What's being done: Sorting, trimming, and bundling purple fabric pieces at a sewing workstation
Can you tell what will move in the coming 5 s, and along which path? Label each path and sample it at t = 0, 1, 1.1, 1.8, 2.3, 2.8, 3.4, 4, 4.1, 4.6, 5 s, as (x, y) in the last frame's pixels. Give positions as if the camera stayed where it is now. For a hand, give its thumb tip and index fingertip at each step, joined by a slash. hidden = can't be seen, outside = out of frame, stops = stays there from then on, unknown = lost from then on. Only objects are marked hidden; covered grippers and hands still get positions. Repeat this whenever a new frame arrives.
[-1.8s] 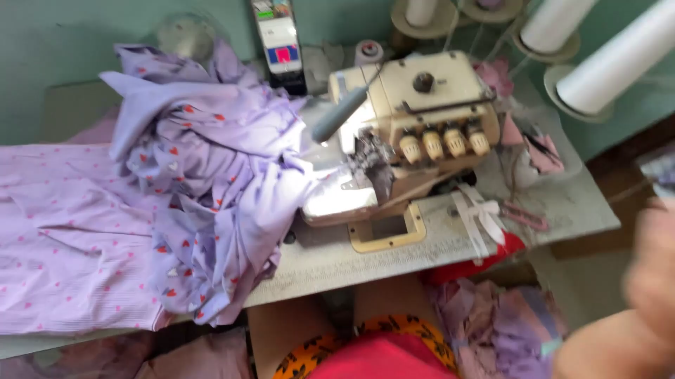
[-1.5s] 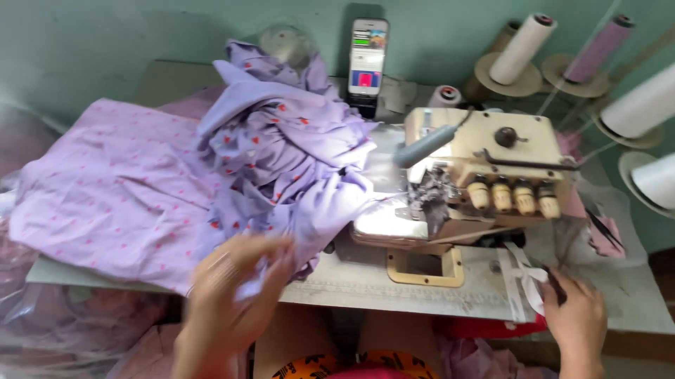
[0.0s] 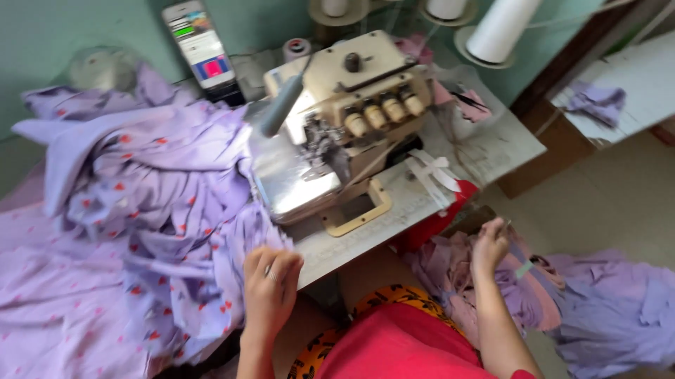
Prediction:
thread snips: (504, 226) (435, 241) (399, 250) (402, 288) (406, 324) (467, 281) (350, 329) (274, 297) (251, 308) (226, 268) (260, 335)
chain of purple heart-print fabric pieces: (158, 195) (171, 201) (168, 205) (171, 209) (163, 193) (164, 182) (161, 177) (161, 177) (161, 177) (161, 177) (133, 216)
bunch of purple fabric pieces: hidden hidden hidden (253, 293) (292, 310) (360, 302) (273, 353) (285, 362) (285, 368) outside outside
left hand: (297, 260)/(297, 261) (263, 250)/(232, 230) (259, 257)/(243, 236) (307, 309)/(297, 319) (299, 349)/(273, 307) (346, 320)/(331, 291) (179, 310)/(166, 326) (291, 370)/(298, 378) (289, 376)/outside outside outside
right hand: (492, 219)/(477, 222) (438, 228)/(429, 221) (381, 239)/(371, 236) (314, 325)/(314, 321) (376, 352)/(380, 352) (384, 292)/(374, 286) (322, 339)/(320, 339) (269, 308)/(275, 291) (248, 315)/(256, 299) (206, 295)/(221, 263) (233, 354)/(230, 355)

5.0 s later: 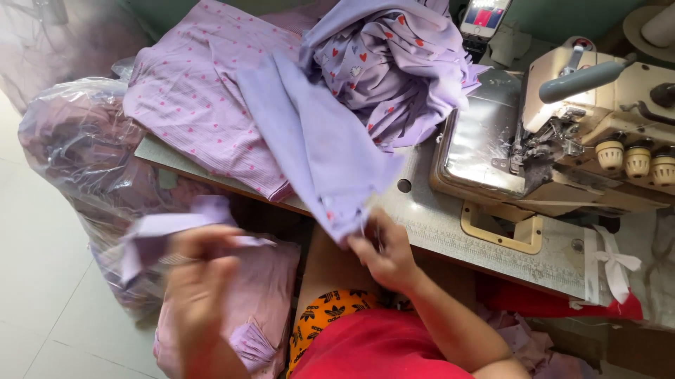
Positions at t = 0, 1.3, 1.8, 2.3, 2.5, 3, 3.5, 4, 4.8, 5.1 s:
thread snips: (378, 240) hidden hidden (420, 253) (426, 262) (423, 320) (394, 229) (425, 196) (397, 256) (414, 290)
chain of purple heart-print fabric pieces: (385, 79) (388, 60) (394, 79) (393, 90) (393, 90) (393, 90) (393, 90) (388, 95) (383, 107) (387, 98)
bunch of purple fabric pieces: (174, 234) (337, 199) (164, 256) (344, 250) (358, 249) (358, 267) (355, 280) (282, 264) (295, 278) (289, 280)
left hand: (231, 258)/(228, 242) (330, 238)/(328, 242) (151, 275)/(155, 261) (375, 252)/(372, 252) (347, 242)/(349, 240) (395, 279)/(390, 289) (372, 295)/(367, 308) (187, 272)/(210, 268) (341, 269)/(335, 273) (353, 274)/(346, 270)
right hand: (351, 233)/(349, 232) (400, 133)/(443, 118) (369, 272)/(369, 272) (416, 261)/(421, 234) (422, 259)/(425, 252) (396, 316)/(393, 300) (386, 231)/(396, 225) (413, 194)/(429, 173) (395, 249)/(392, 233) (389, 283)/(386, 281)

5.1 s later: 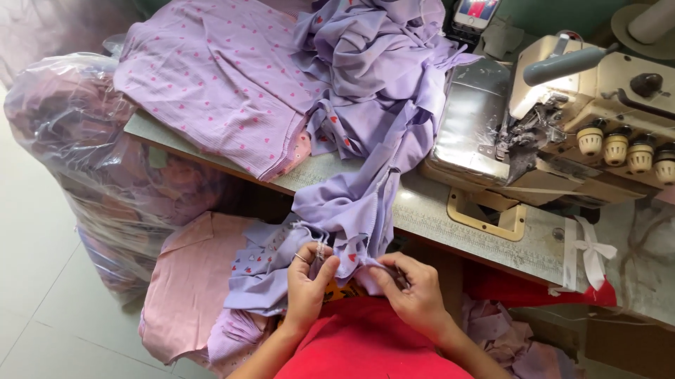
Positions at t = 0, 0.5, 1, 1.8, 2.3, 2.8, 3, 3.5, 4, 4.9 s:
thread snips: (399, 277) (373, 288) (384, 249) (361, 189) (393, 160) (422, 335) (402, 329) (391, 299) (372, 183) (415, 254)
chain of purple heart-print fabric pieces: (378, 84) (376, 79) (372, 71) (372, 71) (377, 64) (373, 64) (373, 64) (373, 64) (373, 64) (373, 52)
bunch of purple fabric pieces: (276, 265) (276, 248) (307, 258) (309, 259) (273, 241) (177, 233) (311, 266) (322, 267) (321, 269) (124, 258)
left hand: (339, 261)/(333, 258) (303, 253)/(294, 254) (334, 257)/(327, 262) (314, 258)/(306, 267) (200, 234)/(208, 235) (267, 234)/(267, 231) (350, 255)/(349, 259) (344, 239)/(345, 242) (322, 244)/(323, 262) outside
right hand: (375, 270)/(372, 268) (343, 291)/(342, 289) (373, 251)/(358, 231) (355, 192)/(367, 184) (407, 172)/(402, 147) (388, 309)/(380, 300) (376, 302)/(370, 295) (374, 302)/(367, 278) (364, 185)/(379, 181) (363, 132)/(362, 138)

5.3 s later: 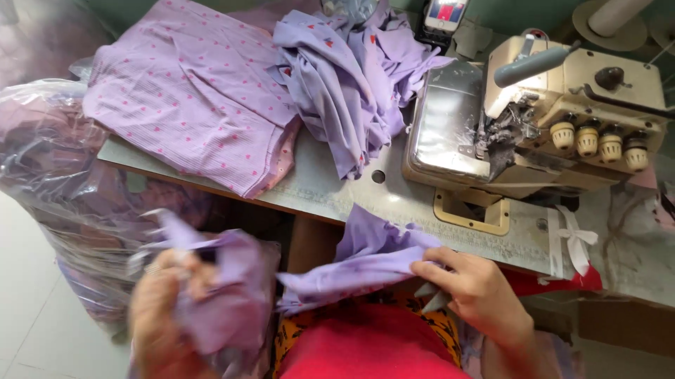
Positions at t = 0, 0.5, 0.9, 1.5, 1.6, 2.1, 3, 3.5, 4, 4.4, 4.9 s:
thread snips: (433, 295) (396, 366) (405, 248) (335, 219) (341, 207) (336, 169) (427, 374) (390, 369) (387, 340) (378, 352) (316, 279)
chain of purple heart-print fabric pieces: (350, 82) (350, 82) (350, 82) (350, 82) (350, 82) (351, 77) (357, 96) stops
bunch of purple fabric pieces: (216, 290) (331, 272) (333, 282) (324, 286) (322, 284) (270, 285) (328, 273) (327, 271) (326, 263) (326, 261) (253, 292)
left hand: (176, 276)/(193, 271) (382, 262)/(378, 260) (352, 291)/(344, 282) (330, 302)/(325, 294) (324, 304)/(320, 297) (202, 280)/(222, 277) (366, 279)/(363, 296) (352, 260)/(344, 264) (368, 284)/(363, 278) (370, 287)/(365, 291) (235, 310)/(224, 327)
right hand: (443, 271)/(415, 267) (372, 341)/(358, 338) (391, 257)/(388, 220) (330, 220)/(338, 212) (336, 212)/(346, 202) (356, 162)/(343, 158) (395, 351)/(389, 345) (370, 344)/(360, 348) (368, 323)/(356, 315) (364, 331)/(343, 324) (309, 275)/(298, 256)

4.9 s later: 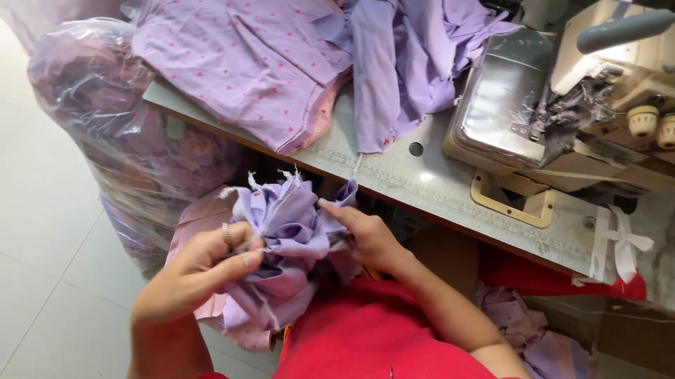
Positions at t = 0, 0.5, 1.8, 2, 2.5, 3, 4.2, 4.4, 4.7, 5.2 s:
thread snips: (341, 243) (350, 221) (373, 238) (374, 239) (367, 271) (375, 198) (395, 294) (408, 343) (365, 324) (368, 230)
bunch of purple fabric pieces: (280, 244) (268, 257) (220, 258) (169, 241) (289, 227) (301, 230) (202, 220) (217, 228) (337, 229) (314, 254)
left hand: (263, 257)/(251, 271) (264, 242)/(255, 259) (147, 233)/(150, 243) (83, 231)/(92, 245) (341, 227)/(338, 231) (314, 227)/(319, 244) (152, 227)/(172, 232) (297, 228)/(293, 241) (388, 250)/(374, 253) (301, 266)/(288, 278)
right hand: (334, 239)/(326, 218) (343, 229)/(351, 212) (348, 239)/(362, 230) (353, 238)/(365, 225) (351, 264)/(347, 264) (366, 207)/(377, 194) (405, 282)/(397, 281) (401, 308)/(390, 305) (363, 296)/(351, 295) (361, 243)/(359, 205)

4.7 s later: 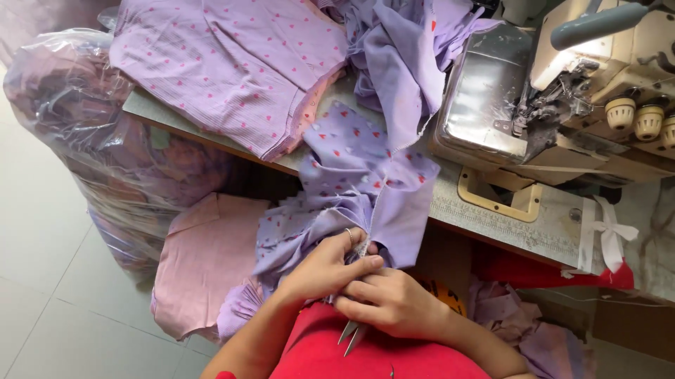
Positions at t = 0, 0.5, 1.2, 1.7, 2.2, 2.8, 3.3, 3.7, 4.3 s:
thread snips: (353, 333) (356, 234) (329, 215) (330, 216) (344, 253) (349, 310) (363, 300) (380, 261) (396, 220)
chain of purple heart-print fabric pieces: (401, 58) (401, 58) (401, 58) (401, 58) (375, 82) (380, 90) (380, 82) (392, 72) (384, 66)
bunch of purple fabric pieces: (322, 237) (301, 262) (284, 267) (274, 266) (110, 276) (295, 245) (301, 242) (293, 247) (291, 242)
left hand: (375, 255)/(361, 258) (287, 276)/(275, 290) (261, 266)/(252, 281) (237, 266)/(230, 287) (52, 300)/(72, 320) (351, 256)/(342, 257) (324, 241)/(310, 250) (282, 241)/(280, 251) (258, 244)/(257, 251)
right hand: (350, 304)/(339, 304) (348, 248)/(345, 209) (322, 225)/(334, 210) (321, 225)/(334, 206) (341, 247)/(330, 237) (339, 291)/(330, 295) (345, 277)/(340, 274) (343, 215)/(338, 204) (374, 228)/(383, 212)

